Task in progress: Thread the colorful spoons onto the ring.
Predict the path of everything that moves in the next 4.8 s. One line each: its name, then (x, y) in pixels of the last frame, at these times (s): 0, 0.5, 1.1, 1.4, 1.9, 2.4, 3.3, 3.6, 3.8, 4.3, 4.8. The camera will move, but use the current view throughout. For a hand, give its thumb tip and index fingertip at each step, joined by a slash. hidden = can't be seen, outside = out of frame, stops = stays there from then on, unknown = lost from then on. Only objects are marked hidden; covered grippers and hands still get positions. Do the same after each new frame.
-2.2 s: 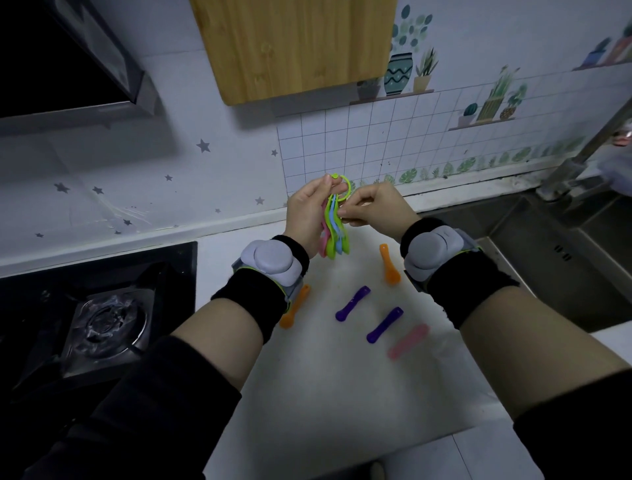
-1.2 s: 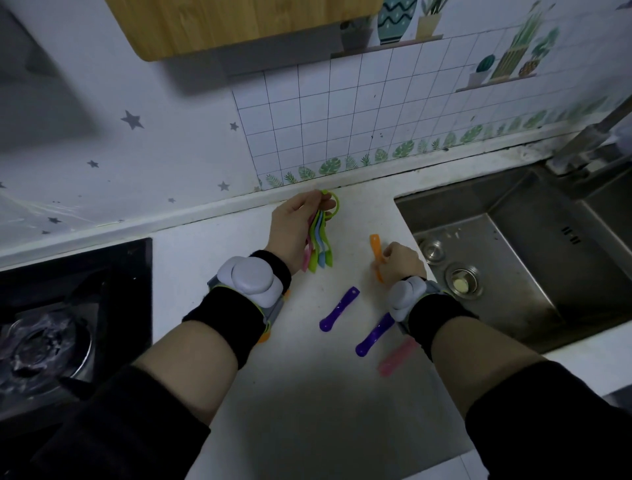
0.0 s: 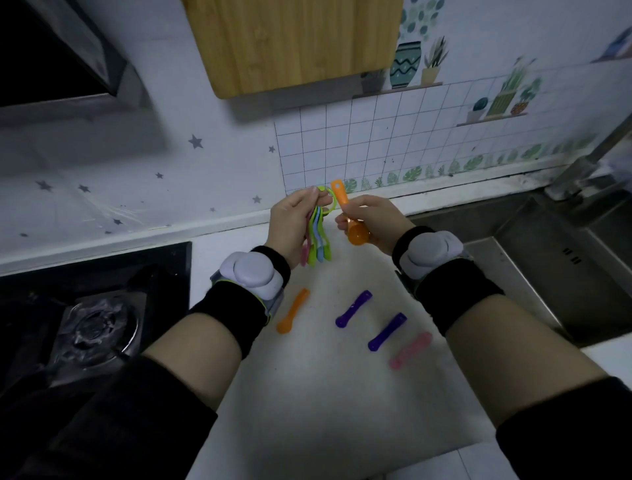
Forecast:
green ring with colorful spoons: (317, 231) (300, 233) (291, 231) (288, 232) (290, 228) (298, 229) (335, 260) (368, 306) (384, 339) (395, 397) (407, 416)
large orange spoon: (349, 212) (349, 213) (329, 187) (328, 188) (327, 189) (319, 201) (352, 264) (387, 316) (404, 356) (412, 410) (423, 431)
left hand: (316, 191)/(325, 193) (297, 187)/(308, 190) (296, 186)/(306, 191) (298, 188)/(308, 191) (301, 185)/(311, 191) (289, 177)/(302, 178) (326, 210)/(335, 214) (360, 258)/(367, 263) (377, 290)/(387, 296) (394, 343)/(404, 354) (413, 371)/(419, 380)
right hand: (343, 210)/(345, 211) (333, 205)/(328, 193) (332, 184)/(321, 179) (333, 181)/(323, 179) (335, 181)/(326, 182) (320, 204)/(311, 196) (344, 228)/(341, 225) (373, 270)/(379, 280) (387, 302)/(396, 314) (401, 357)/(406, 364) (426, 381)/(429, 378)

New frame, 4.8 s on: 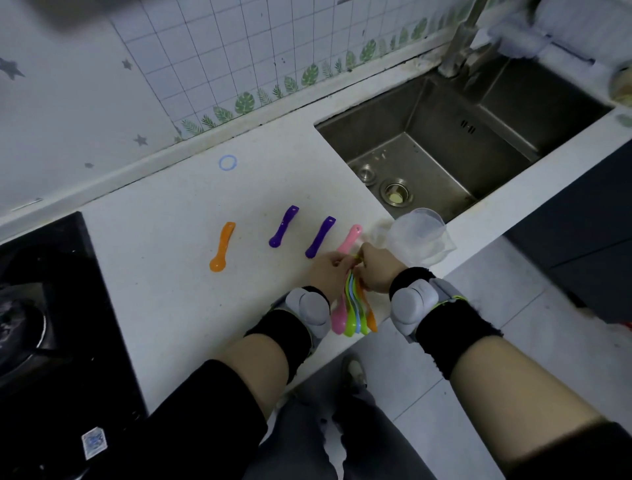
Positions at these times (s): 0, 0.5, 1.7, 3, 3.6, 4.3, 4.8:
green ring with colorful spoons: (351, 299) (352, 296) (321, 283) stops
small blue ring: (228, 162) (228, 162) (228, 162) (229, 170) (218, 161) (211, 180) (195, 190)
left hand: (349, 261)/(355, 267) (350, 259)/(356, 260) (226, 170)/(233, 166) (221, 171)/(225, 167) (211, 158)/(218, 155) (199, 172)/(209, 174) (182, 182)/(192, 183)
right hand: (359, 264)/(363, 261) (363, 258)/(361, 265) (258, 164)/(254, 155) (241, 172)/(239, 158) (226, 153)/(212, 145) (223, 176)/(224, 188) (219, 194)/(215, 198)

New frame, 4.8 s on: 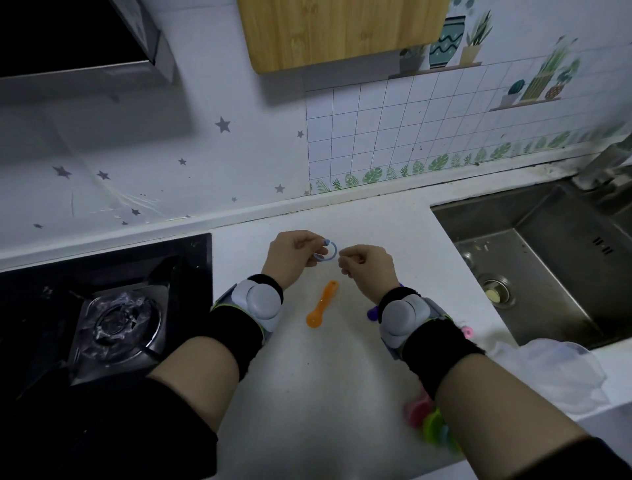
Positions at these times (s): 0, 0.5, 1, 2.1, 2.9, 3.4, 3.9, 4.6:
small blue ring: (327, 250) (306, 258) (305, 255) (370, 217) (369, 220) (380, 192) (388, 191) (395, 227)
small orange spoon: (322, 304) (321, 305) (322, 297) (390, 210) (383, 220) (378, 212) (369, 238) (373, 265)
left hand: (319, 240)/(325, 243) (298, 248)/(306, 251) (297, 244)/(305, 248) (357, 206)/(365, 209) (366, 206)/(371, 214) (361, 187)/(369, 196) (369, 186)/(380, 196) (377, 222)/(388, 230)
right hand: (345, 259)/(339, 261) (320, 287)/(334, 298) (321, 280)/(329, 292) (392, 219)/(393, 217) (391, 215)/(386, 212) (380, 220)/(372, 215) (372, 230)/(379, 226) (419, 270)/(411, 276)

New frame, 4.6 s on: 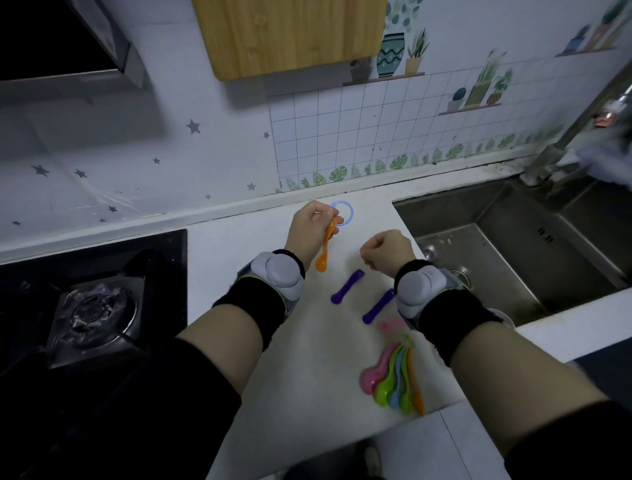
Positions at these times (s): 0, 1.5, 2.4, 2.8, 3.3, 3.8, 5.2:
small blue ring: (342, 213) (348, 252) (337, 225) (326, 221) (322, 224) (321, 224) (327, 203)
small orange spoon: (325, 247) (330, 279) (317, 252) (302, 247) (312, 227) hidden (322, 239)
small pink spoon: (392, 325) (378, 290) (359, 235) (346, 213) (338, 217) (335, 220) (328, 238)
left hand: (328, 210)/(336, 216) (337, 244)/(344, 251) (325, 219)/(333, 224) (315, 212)/(324, 215) (315, 214)/(321, 220) (317, 212)/(321, 220) (312, 196)/(322, 204)
right hand: (369, 253)/(362, 258) (378, 307)/(384, 296) (355, 236)/(347, 224) (347, 221)/(341, 217) (348, 215)/(338, 216) (346, 214)/(336, 216) (328, 233)/(332, 229)

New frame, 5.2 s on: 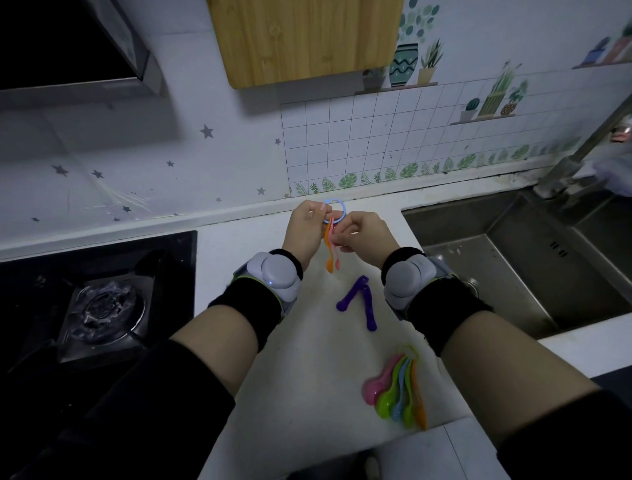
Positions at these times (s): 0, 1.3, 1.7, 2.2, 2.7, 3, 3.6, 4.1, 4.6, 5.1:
small blue ring: (335, 212) (320, 241) (320, 241) (314, 232) (313, 216) (315, 215) (313, 219) (311, 220) (313, 203) (319, 199)
small orange spoon: (329, 247) (307, 268) (306, 268) (301, 261) (300, 246) (300, 246) (299, 228) (297, 231) (296, 234) (318, 236)
small pink spoon: (335, 246) (313, 267) (312, 267) (307, 260) (306, 246) (306, 245) hidden hidden (300, 235) (323, 231)
purple spoon: (352, 294) (350, 292) (352, 294) (339, 251) (337, 229) (344, 223) (331, 209) (326, 211) (328, 215) (328, 229)
left hand: (320, 204)/(330, 212) (308, 235)/(316, 240) (307, 235)/(316, 241) (301, 226)/(310, 231) (299, 209)/(309, 215) (300, 207)/(310, 214) (301, 207)/(307, 214) (300, 210)/(307, 216) (298, 196)/(307, 203) (304, 192)/(315, 198)
right hand: (335, 241)/(339, 238) (348, 281)/(362, 283) (355, 285)/(361, 286) (339, 247)/(350, 242) (339, 231)/(333, 219) (343, 220)/(341, 225) (335, 210)/(328, 206) (336, 203)/(326, 203) (332, 219)/(324, 212) (327, 229)/(324, 222)

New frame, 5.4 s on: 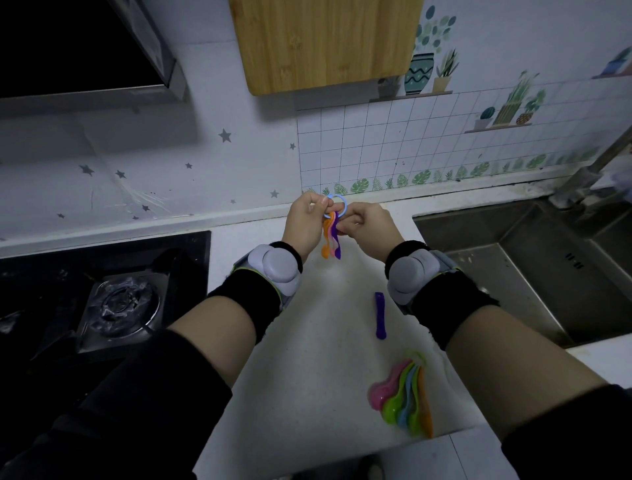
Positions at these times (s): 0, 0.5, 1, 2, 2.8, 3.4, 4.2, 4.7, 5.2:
small blue ring: (336, 206) (341, 218) (351, 247) (347, 259) (333, 225) (334, 223) (339, 231) (338, 217) (345, 229)
small orange spoon: (327, 236) (329, 254) (334, 278) (331, 289) (318, 256) (316, 255) (328, 240) (332, 255) (338, 266)
small pink spoon: (332, 236) (334, 254) (339, 278) (336, 288) (322, 256) (321, 253) (331, 253) (338, 253) (344, 264)
purple spoon: (336, 236) (338, 253) (345, 276) (342, 287) (328, 253) (327, 251) (323, 252) (343, 248) (348, 262)
purple spoon: (380, 316) (380, 316) (380, 316) (376, 297) (360, 234) (351, 216) (348, 238) (356, 246) (355, 263)
left hand: (321, 197)/(330, 205) (327, 211)/(334, 220) (339, 241)/(345, 245) (334, 251)/(343, 257) (320, 216)/(327, 221) (321, 213)/(328, 221) (329, 219)/(331, 229) (324, 209)/(333, 216) (334, 221)/(342, 229)
right hand: (343, 227)/(337, 224) (345, 236)/(348, 241) (378, 276)/(377, 278) (368, 291)/(377, 300) (360, 231)/(356, 235) (352, 223)/(350, 220) (356, 234)/(350, 233) (350, 239)/(345, 235) (352, 249)/(353, 244)

